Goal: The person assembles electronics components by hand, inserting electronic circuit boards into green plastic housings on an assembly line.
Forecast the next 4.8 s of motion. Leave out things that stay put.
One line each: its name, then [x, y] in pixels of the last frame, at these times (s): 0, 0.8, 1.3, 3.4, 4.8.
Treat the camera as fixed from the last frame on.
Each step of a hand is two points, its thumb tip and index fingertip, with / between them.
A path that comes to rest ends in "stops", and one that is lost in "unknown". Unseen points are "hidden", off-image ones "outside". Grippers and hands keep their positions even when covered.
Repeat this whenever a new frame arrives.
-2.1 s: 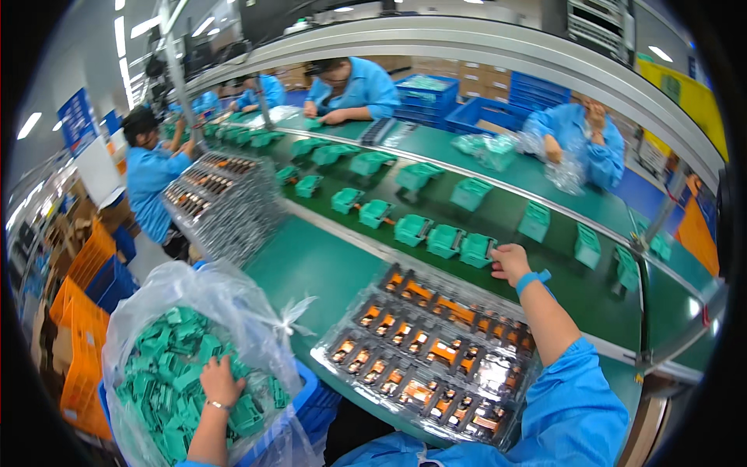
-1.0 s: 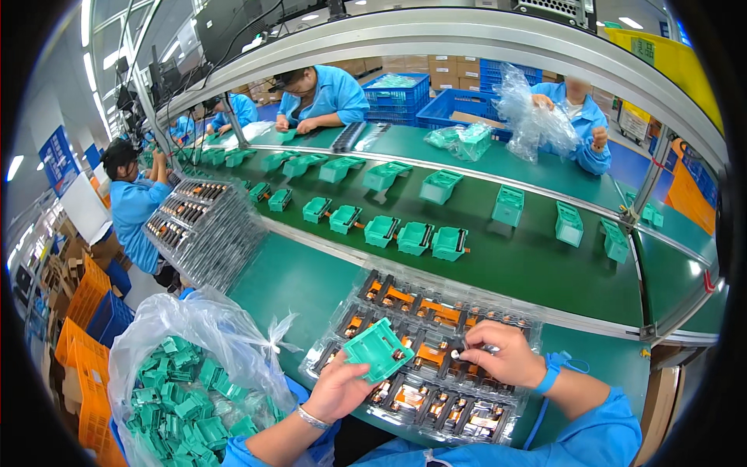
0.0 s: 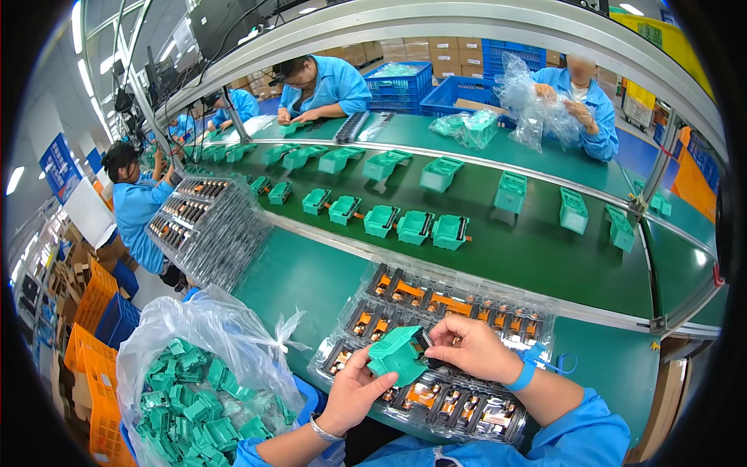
green plastic housing: [398, 355] [400, 356] [452, 283] [424, 236] [424, 236]
green plastic housing: hidden hidden hidden [209, 384] [394, 361]
black circuit board with orange ribbon: [423, 343] [432, 348] [466, 269] [438, 232] [438, 232]
black circuit board with orange ribbon: hidden hidden hidden [453, 323] [418, 352]
left hand: [395, 376]/[386, 344] [394, 380]/[383, 342] [211, 390]/[204, 378] [193, 374]/[187, 358] [389, 381]/[371, 348]
right hand: [429, 352]/[431, 339] [433, 357]/[436, 345] [483, 285]/[482, 277] [456, 326]/[456, 325] [421, 359]/[423, 343]

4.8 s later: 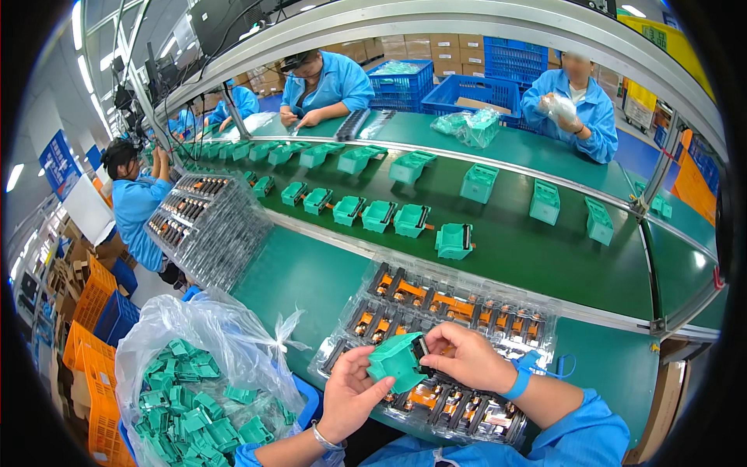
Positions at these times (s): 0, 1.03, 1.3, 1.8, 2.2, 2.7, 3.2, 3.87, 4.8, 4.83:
green plastic housing: [397, 362] [446, 339] [468, 279] [489, 241] [476, 237] stops
green plastic housing: hidden hidden hidden [254, 437] [256, 436] [246, 401] [379, 345] [394, 348] [404, 358] [406, 358]
black circuit board with orange ribbon: [421, 353] [468, 344] [490, 278] [504, 235] [490, 234] stops
black circuit board with orange ribbon: hidden hidden hidden hidden hidden hidden [434, 333] [429, 334] [423, 345] [424, 345]
left hand: [392, 382]/[374, 349] [356, 386]/[333, 351] [263, 418]/[250, 399] [253, 450]/[236, 435] [244, 435]/[241, 429] [229, 394]/[219, 376] [367, 351]/[371, 331] [396, 370]/[373, 332] [401, 380]/[384, 337] [402, 381]/[386, 338]
right hand: [424, 360]/[426, 344] [461, 350]/[456, 345] [493, 280]/[497, 272] [509, 231]/[511, 233] [502, 253]/[498, 249] [421, 365]/[424, 351] [437, 349]/[446, 330] [435, 347]/[439, 331] [429, 352]/[434, 343] [428, 353]/[433, 345]

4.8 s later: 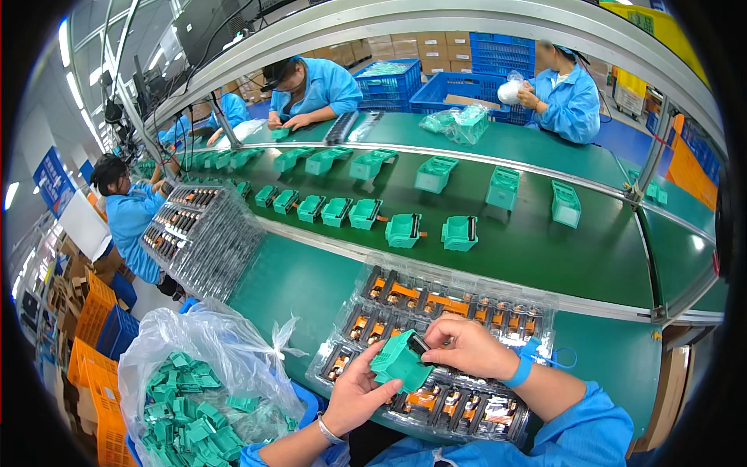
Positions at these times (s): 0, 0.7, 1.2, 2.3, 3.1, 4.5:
green plastic housing: [402, 361] [406, 367] [412, 371] [465, 265] [482, 247] [467, 239]
black circuit board with orange ribbon: [419, 347] [425, 354] [434, 365] [484, 260] [496, 245] [482, 235]
left hand: [399, 384]/[381, 341] [401, 385]/[389, 346] [405, 387]/[393, 347] [240, 412]/[234, 402] [246, 390]/[249, 379] [344, 372]/[350, 359]
right hand: [424, 355]/[429, 346] [424, 368]/[427, 355] [426, 356]/[426, 352] [495, 263]/[499, 257] [505, 249]/[501, 243] [434, 323]/[435, 314]

